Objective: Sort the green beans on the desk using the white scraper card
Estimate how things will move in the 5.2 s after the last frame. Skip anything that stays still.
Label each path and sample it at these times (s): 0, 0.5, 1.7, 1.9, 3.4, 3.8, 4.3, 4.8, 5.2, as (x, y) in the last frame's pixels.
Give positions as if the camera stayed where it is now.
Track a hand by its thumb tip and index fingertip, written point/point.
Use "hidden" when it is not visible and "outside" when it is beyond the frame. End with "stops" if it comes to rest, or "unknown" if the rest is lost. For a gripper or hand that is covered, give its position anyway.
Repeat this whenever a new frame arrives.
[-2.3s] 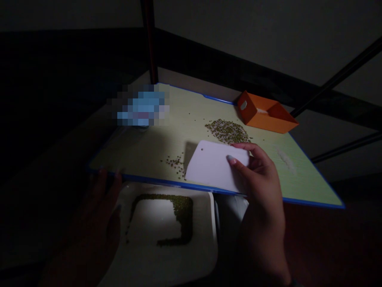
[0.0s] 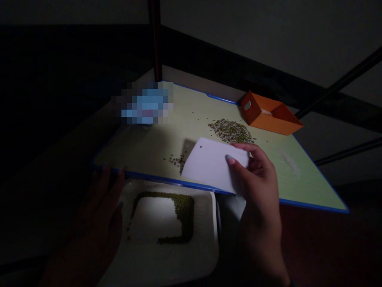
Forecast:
white scraper card: (215, 164) (211, 164) (226, 163) (224, 165) (224, 163) (220, 165) (230, 162) (225, 162) (229, 159)
right hand: (228, 158)/(234, 148) (223, 159)/(229, 148) (236, 157)/(243, 147) (235, 158)/(241, 147) (235, 156)/(242, 146) (230, 159)/(237, 148) (239, 156)/(247, 146) (238, 155)/(244, 146) (238, 152)/(246, 144)

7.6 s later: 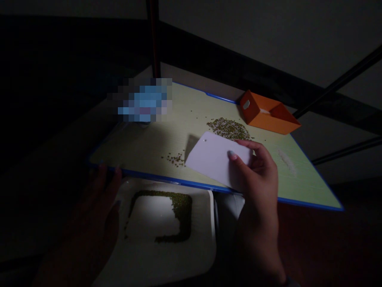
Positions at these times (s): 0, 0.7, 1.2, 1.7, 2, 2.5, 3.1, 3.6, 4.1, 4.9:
white scraper card: (219, 160) (212, 167) (214, 162) (215, 160) (225, 158) (223, 157) (220, 156) (215, 158) stops
right hand: (230, 154)/(237, 145) (225, 159)/(231, 149) (227, 157)/(234, 147) (227, 155)/(234, 146) (235, 152)/(244, 144) (233, 152)/(242, 144) (231, 151)/(240, 143) (228, 153)/(235, 144) stops

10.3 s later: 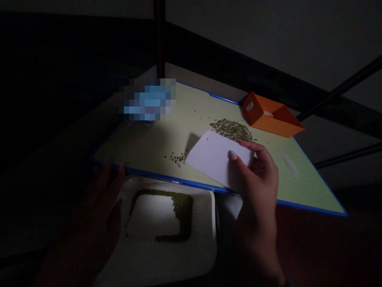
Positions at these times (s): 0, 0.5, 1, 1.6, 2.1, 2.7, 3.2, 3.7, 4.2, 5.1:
white scraper card: (220, 159) (216, 160) (213, 161) (207, 164) (261, 161) (233, 157) (245, 170) (244, 176) (228, 185) (221, 166)
right hand: (231, 153)/(239, 146) (228, 156)/(235, 146) (226, 155)/(233, 146) (220, 160)/(227, 149) (262, 175)/(272, 189) (239, 166)/(234, 162) (253, 176)/(250, 178) (250, 181)/(251, 181) (234, 192)/(231, 190) (226, 178)/(241, 152)

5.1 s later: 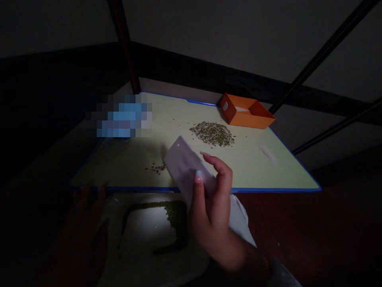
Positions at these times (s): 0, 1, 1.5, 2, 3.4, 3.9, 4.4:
white scraper card: (190, 171) (198, 170) (196, 170) (190, 169) (271, 154) (257, 153) (203, 167)
right hand: (198, 181)/(202, 156) (212, 182)/(211, 170) (207, 180)/(206, 169) (198, 180)/(197, 169) (272, 162)/(275, 153) (257, 172)/(266, 146) (219, 193)/(206, 175)

